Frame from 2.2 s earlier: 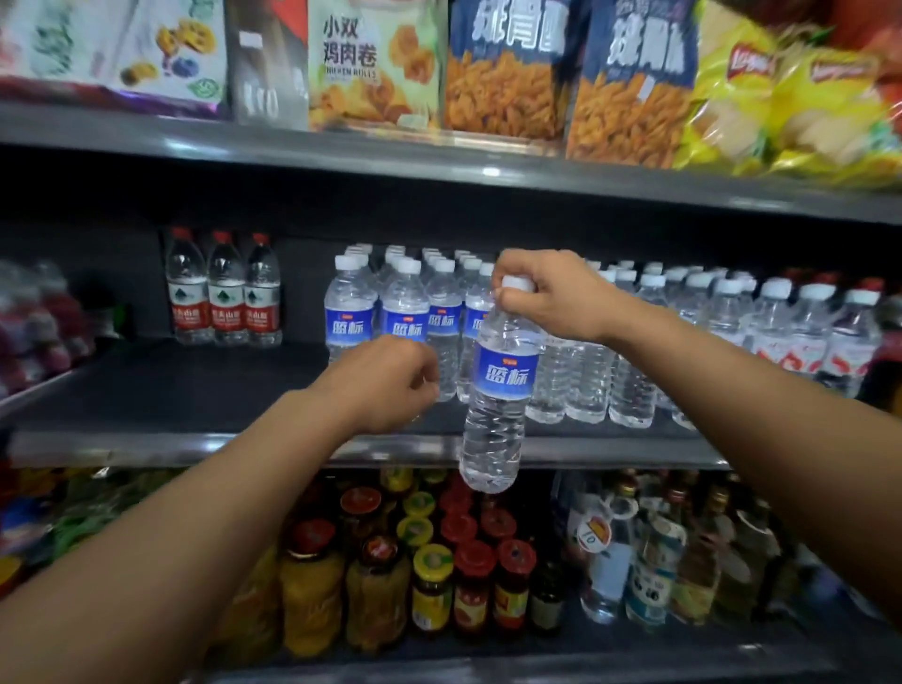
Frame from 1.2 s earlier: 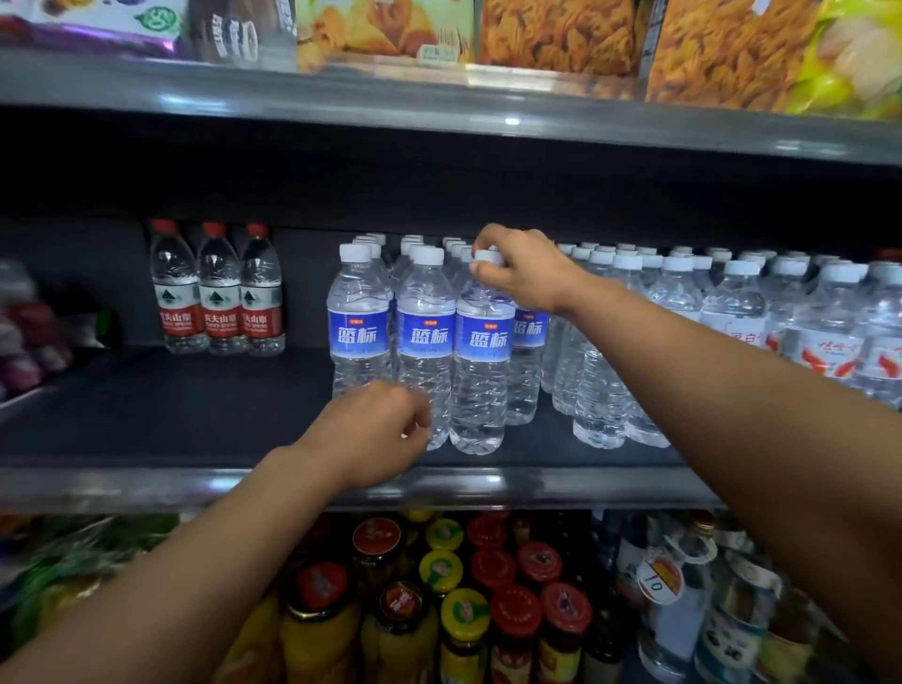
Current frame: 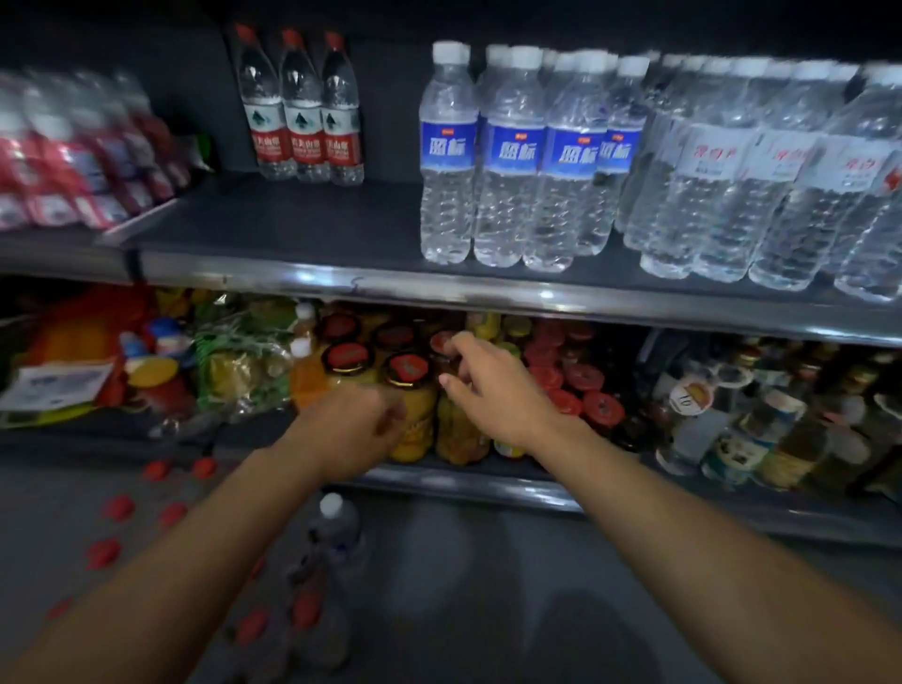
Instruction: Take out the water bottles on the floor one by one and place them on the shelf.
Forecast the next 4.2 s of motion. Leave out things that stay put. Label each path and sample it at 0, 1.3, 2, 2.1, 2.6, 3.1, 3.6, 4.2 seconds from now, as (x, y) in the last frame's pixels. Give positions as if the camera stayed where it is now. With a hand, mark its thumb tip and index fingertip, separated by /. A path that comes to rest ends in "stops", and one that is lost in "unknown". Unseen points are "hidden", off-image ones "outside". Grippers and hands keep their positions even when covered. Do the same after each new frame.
blue-label water bottle with white cap: (340, 536) (329, 526) (387, 474) (408, 456) (569, 323) (699, 162) (648, 156) (627, 171)
left hand: (405, 425)/(401, 424) (311, 587)/(308, 587) (360, 489)/(359, 493) (374, 465)/(374, 467) (500, 303)/(501, 305) (605, 154)/(604, 167) (595, 152)/(594, 158) (571, 170)/(568, 178)
right hand: (441, 372)/(444, 349) (331, 516)/(328, 498) (392, 446)/(403, 434) (413, 425)/(426, 411) (567, 239)/(587, 240) (709, 47)/(715, 48) (663, 64)/(665, 47) (633, 78)/(644, 56)

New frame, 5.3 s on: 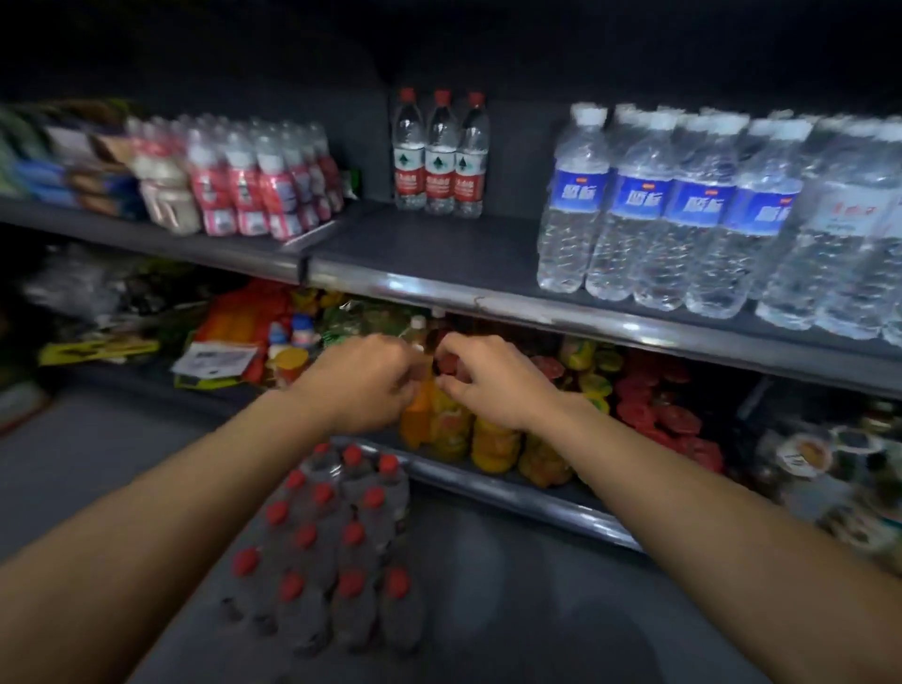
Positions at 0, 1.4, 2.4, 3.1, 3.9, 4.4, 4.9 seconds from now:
red-label water bottle with red cap: (402, 609) (395, 609) (400, 414) (429, 154) (497, 169) stops
left hand: (423, 383)/(421, 378) outside (362, 438)/(364, 441) (374, 186)/(378, 191) (420, 193)/(422, 196) (424, 195)/(426, 198) (413, 192)/(417, 194)
right hand: (433, 377)/(437, 358) (392, 598)/(392, 572) (397, 362)/(412, 354) (423, 65)/(441, 60) (492, 107)/(501, 108) (496, 104)/(507, 100) (491, 104)/(510, 90)

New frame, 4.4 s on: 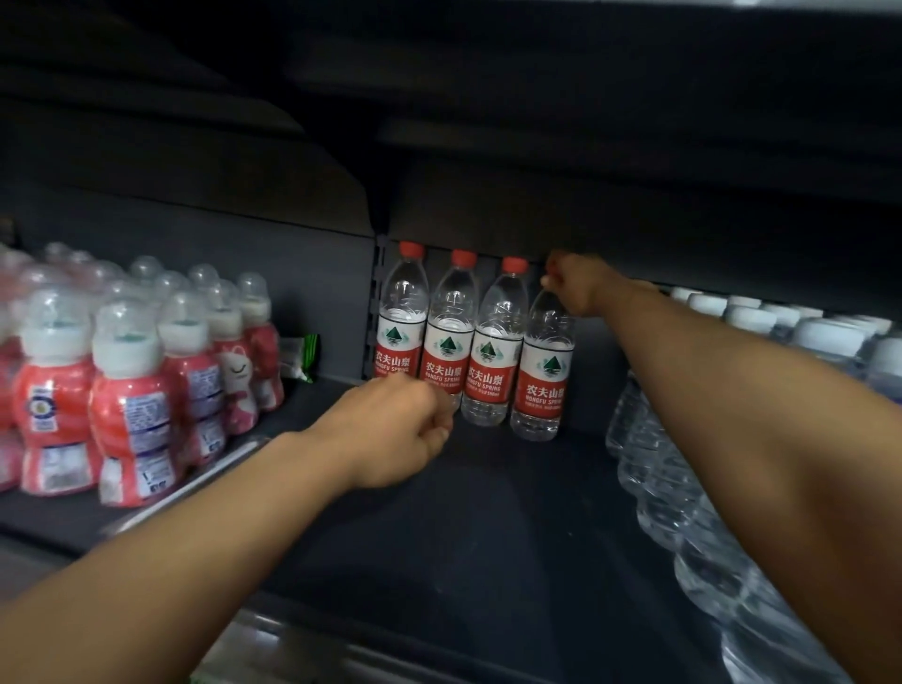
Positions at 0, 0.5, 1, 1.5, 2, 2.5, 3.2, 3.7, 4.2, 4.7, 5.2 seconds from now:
red-label water bottle with red cap: (544, 358) (543, 360) (620, 413) (620, 413) (620, 413) (620, 413) (620, 413) (620, 413) (620, 413) hidden hidden
red-label water bottle with red cap: hidden hidden hidden hidden hidden hidden hidden hidden (595, 565) (540, 394) (537, 371)
left hand: (443, 428)/(444, 429) (430, 434)/(434, 433) outside unknown
right hand: (542, 277)/(552, 273) (544, 279)/(566, 262) (435, 427)/(450, 397) unknown

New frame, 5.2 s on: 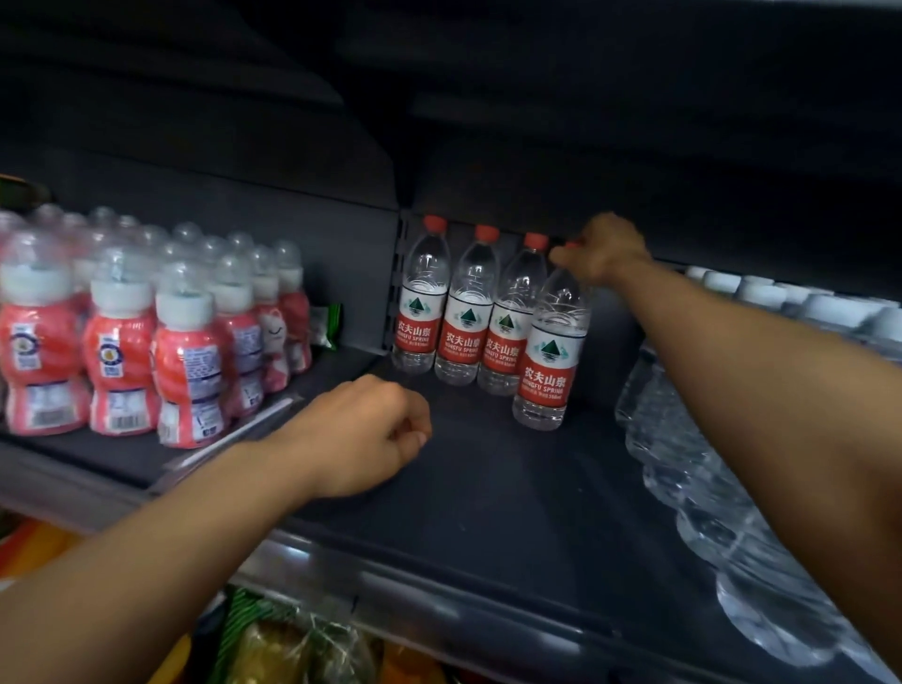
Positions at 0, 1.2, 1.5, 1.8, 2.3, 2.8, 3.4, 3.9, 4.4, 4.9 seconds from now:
red-label water bottle with red cap: (554, 343) (571, 363) stops
red-label water bottle with red cap: hidden hidden hidden hidden hidden hidden hidden hidden outside (538, 355)
left hand: (421, 435)/(425, 440) (434, 516)/(439, 525) outside unknown
right hand: (550, 253)/(570, 251) (558, 309)/(571, 280) outside/(421, 602) outside unknown

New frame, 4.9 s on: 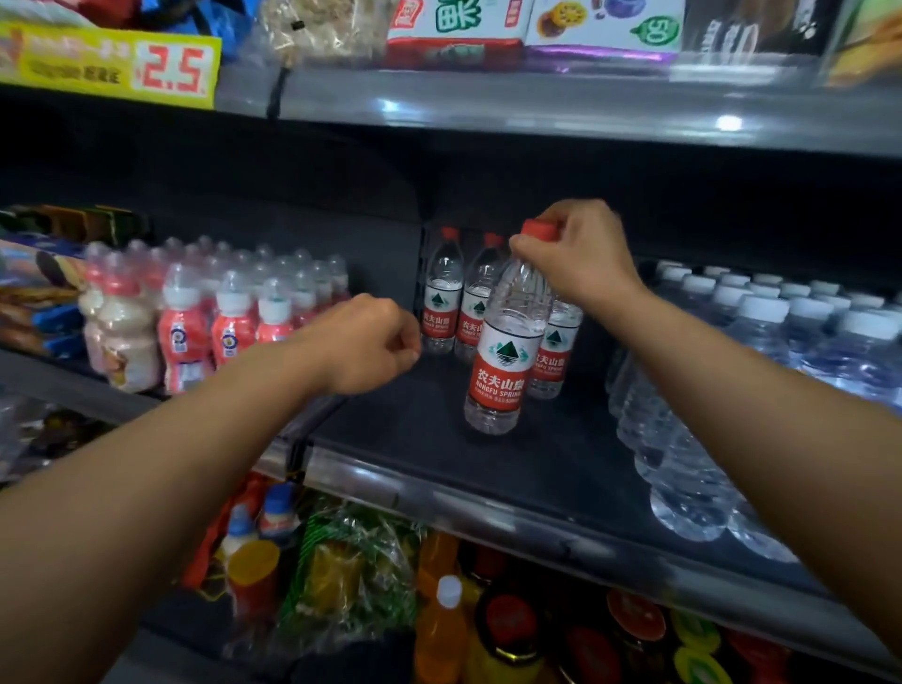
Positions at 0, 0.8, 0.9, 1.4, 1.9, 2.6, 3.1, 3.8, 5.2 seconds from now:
red-label water bottle with red cap: outside outside outside outside outside outside outside outside (467, 340)
left hand: (413, 350)/(417, 357) (416, 381)/(420, 386) (417, 380)/(421, 386) (409, 378)/(414, 384) (381, 503)/(380, 511) outside outside outside (385, 395)/(387, 405)
right hand: (516, 237)/(529, 244) (501, 257)/(519, 242) (502, 257)/(521, 240) (498, 259)/(515, 236) (414, 422)/(426, 397) outside outside outside (478, 247)/(487, 242)

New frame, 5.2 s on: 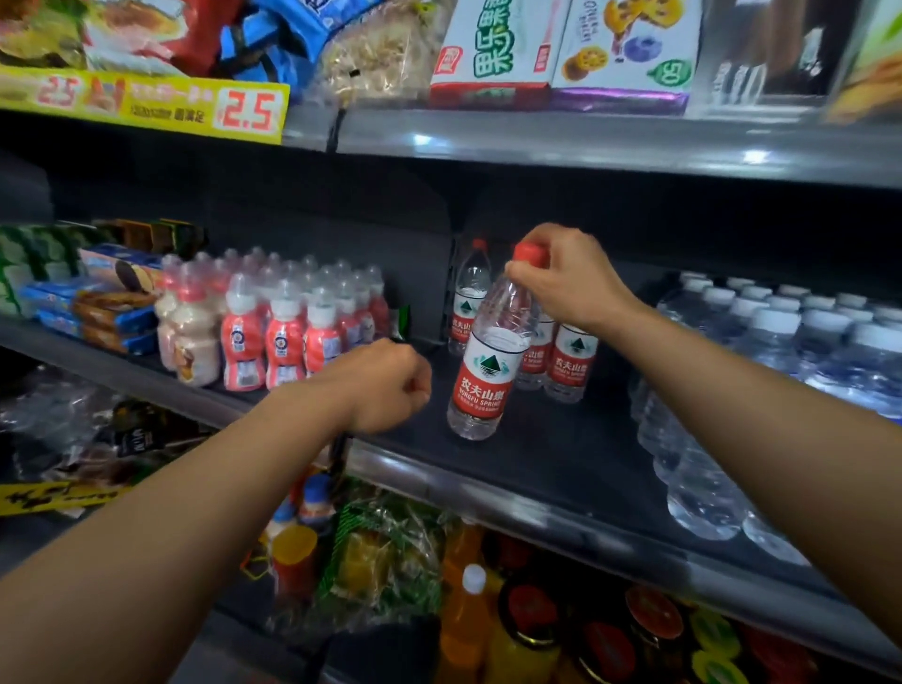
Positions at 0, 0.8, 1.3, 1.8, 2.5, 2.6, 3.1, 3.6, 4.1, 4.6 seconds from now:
red-label water bottle with red cap: (495, 346) (494, 317) (496, 318) (490, 331) (490, 331) (490, 331) (490, 331) (490, 331) (490, 331) hidden
red-label water bottle with red cap: outside outside outside outside outside outside outside outside outside (445, 430)
left hand: (421, 394)/(422, 402) (434, 382)/(438, 386) (433, 379)/(437, 384) (412, 406)/(418, 410) outside outside outside outside outside (362, 475)/(364, 477)
right hand: (506, 263)/(514, 257) (491, 264)/(498, 257) (494, 260)/(506, 247) (468, 320)/(474, 322) outside outside outside outside outside (453, 286)/(459, 268)

